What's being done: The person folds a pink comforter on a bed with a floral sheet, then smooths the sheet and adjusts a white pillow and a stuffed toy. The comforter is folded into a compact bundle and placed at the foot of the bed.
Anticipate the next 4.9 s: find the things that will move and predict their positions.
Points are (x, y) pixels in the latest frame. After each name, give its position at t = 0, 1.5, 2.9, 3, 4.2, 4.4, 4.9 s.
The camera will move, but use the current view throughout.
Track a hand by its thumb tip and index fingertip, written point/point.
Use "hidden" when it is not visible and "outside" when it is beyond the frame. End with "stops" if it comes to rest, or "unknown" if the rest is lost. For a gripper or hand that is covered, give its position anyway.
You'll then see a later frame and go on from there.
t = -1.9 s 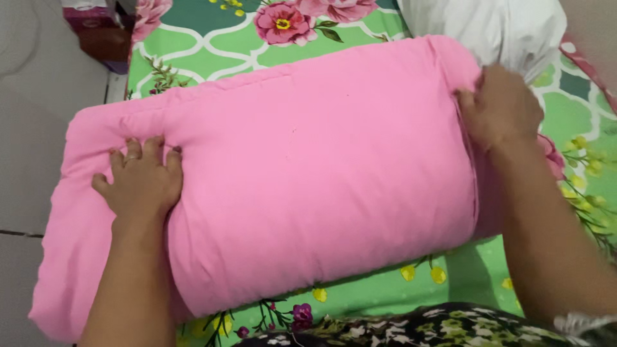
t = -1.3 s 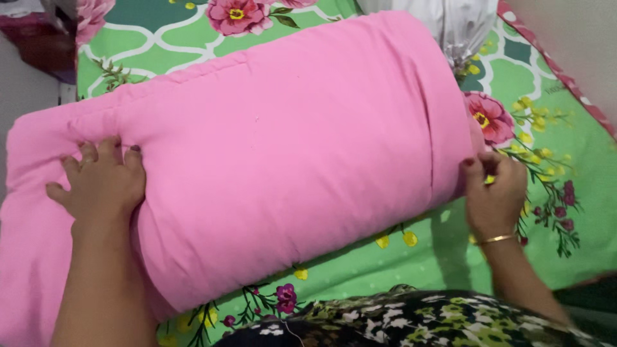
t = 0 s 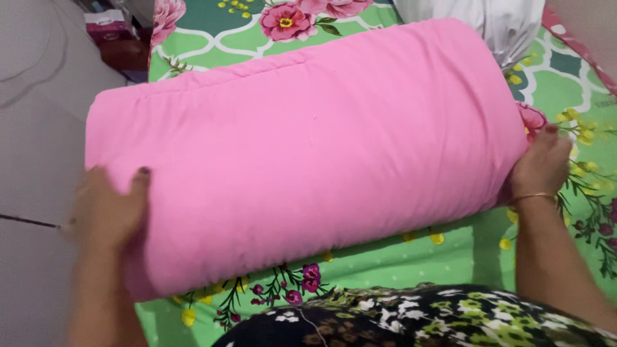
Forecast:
pink folded comforter: (304, 154) (278, 142) (281, 140) (289, 132) (282, 136) (279, 136) (285, 128)
left hand: (152, 171)/(111, 168) (208, 148)/(193, 122) (130, 162)/(133, 163) (118, 154)/(128, 158) (127, 189)/(116, 207) (114, 191)/(112, 206) (98, 169)/(100, 187)
right hand: (517, 140)/(525, 146) (233, 175)/(228, 137) (463, 108)/(463, 118) (471, 98)/(474, 111) (465, 198)/(490, 197) (459, 187)/(479, 188) (520, 96)/(532, 104)

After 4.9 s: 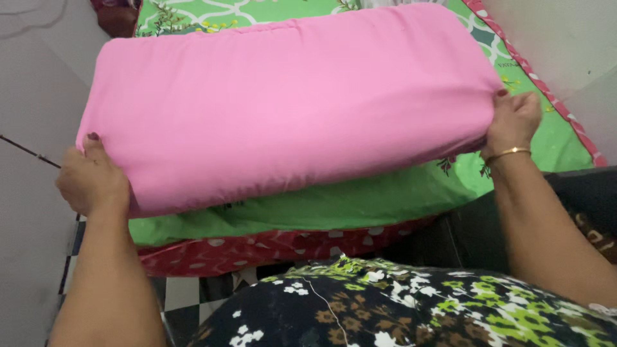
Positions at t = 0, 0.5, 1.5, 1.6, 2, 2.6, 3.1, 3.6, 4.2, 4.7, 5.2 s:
pink folded comforter: (289, 111) (297, 124) (337, 171) (335, 170) (338, 155) (350, 126) (332, 135) (342, 138) (318, 128) (308, 145) (314, 149)
left hand: (94, 141)/(93, 161) (156, 139)/(138, 127) (248, 123)/(221, 104) (250, 127)/(222, 107) (253, 132)/(224, 114) (290, 100)/(257, 91) (233, 114)/(203, 100) (217, 131)/(179, 120) (280, 153)/(246, 120) (305, 164)/(275, 139) (192, 183)/(149, 181)
right hand: (498, 96)/(508, 104) (432, 117)/(435, 102) (388, 82)/(398, 68) (390, 84)/(403, 72) (397, 88)/(403, 73) (349, 108)/(345, 79) (414, 87)/(420, 65) (448, 118)/(454, 94) (460, 139)/(477, 102) (475, 142)/(491, 113) (491, 131)/(494, 143)

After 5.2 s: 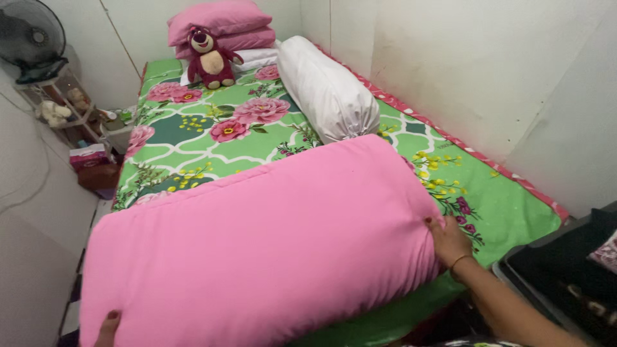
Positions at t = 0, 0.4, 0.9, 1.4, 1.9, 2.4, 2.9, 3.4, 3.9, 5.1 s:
pink folded comforter: (265, 246) (272, 244) (246, 237) (252, 252) (198, 166) (221, 202) (217, 203) (213, 200) (202, 224) (202, 224)
left hand: (137, 289)/(99, 290) (133, 290)/(124, 289) (104, 276)/(111, 280) (89, 293)/(105, 294) outside/(9, 195) (97, 256)/(82, 276) (73, 272)/(57, 289) (84, 288)/(69, 311) (236, 307)/(211, 299) outside
right hand: (430, 218)/(440, 227) (427, 209)/(433, 218) (415, 199)/(423, 206) (408, 210)/(393, 216) (395, 133)/(378, 127) (362, 173)/(368, 166) (372, 183)/(379, 186) (370, 212)/(383, 199) (362, 288)/(358, 271) outside

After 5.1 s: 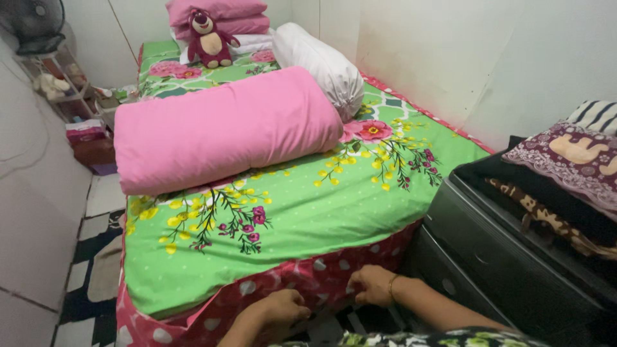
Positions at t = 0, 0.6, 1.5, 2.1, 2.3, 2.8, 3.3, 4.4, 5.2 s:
left hand: (307, 313)/(301, 307) (265, 246)/(251, 230) outside (121, 303)/(97, 319) (137, 317)/(110, 326) (113, 334)/(105, 338) (319, 227)/(314, 217) (349, 258)/(343, 257) outside
right hand: (359, 299)/(352, 286) (330, 255)/(326, 238) (199, 313)/(195, 290) (203, 294)/(206, 286) (208, 306)/(210, 292) (262, 260)/(267, 256) (384, 234)/(376, 220) (356, 232)/(354, 231) (214, 283)/(217, 268)

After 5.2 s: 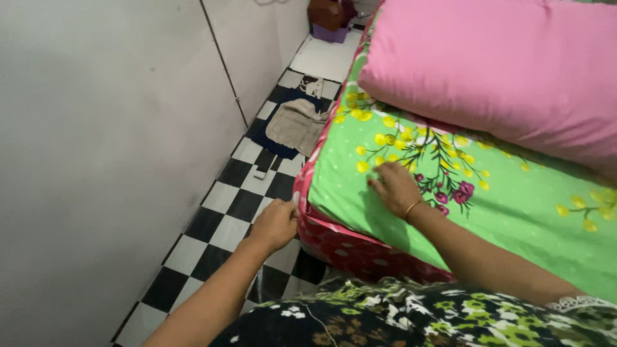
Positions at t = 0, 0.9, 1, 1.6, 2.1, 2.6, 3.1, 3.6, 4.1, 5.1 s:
pink folded comforter: (506, 72) (506, 72) (506, 72) (506, 72) (506, 72) (450, 17) (443, 31) (440, 60) (439, 71) (519, 108)
left hand: (295, 218)/(295, 216) (270, 164)/(271, 165) (267, 159)/(266, 160) (245, 124)/(247, 126) (276, 71)/(275, 72) outside outside/(384, 3) outside outside/(414, 16) (469, 23)/(476, 37)
right hand: (371, 183)/(376, 170) (323, 136)/(339, 114) (324, 133)/(341, 111) (340, 116)/(364, 105) (336, 4)/outside outside (389, 15)/(408, 24) (413, 50)/(423, 79) (426, 66)/(425, 74) (472, 110)/(492, 134)

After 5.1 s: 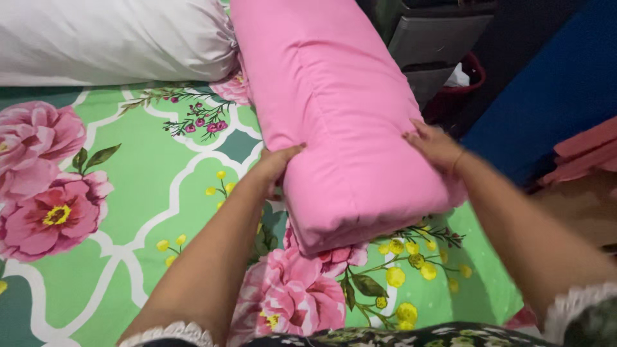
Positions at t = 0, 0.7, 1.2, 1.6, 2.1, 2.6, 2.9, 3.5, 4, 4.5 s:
pink folded comforter: (337, 111) (329, 110) (349, 108) stops
white bolster pillow: (111, 40) (111, 40) (111, 40) (111, 40) (111, 40) (111, 40) (111, 40) (112, 59) (112, 74) outside
left hand: (305, 142)/(267, 147) (288, 178)/(289, 173) (241, 221)/(232, 224) (103, 319)/(70, 295) outside/(40, 322) (99, 279)/(74, 249) (107, 249)/(79, 226) (132, 197)/(104, 176) (133, 199)/(103, 175) outside
right hand: (416, 130)/(428, 116) (430, 157)/(442, 163) (386, 159)/(399, 150) (148, 281)/(146, 247) (303, 263)/(327, 254) (120, 287)/(120, 252) (175, 204)/(178, 175) unknown

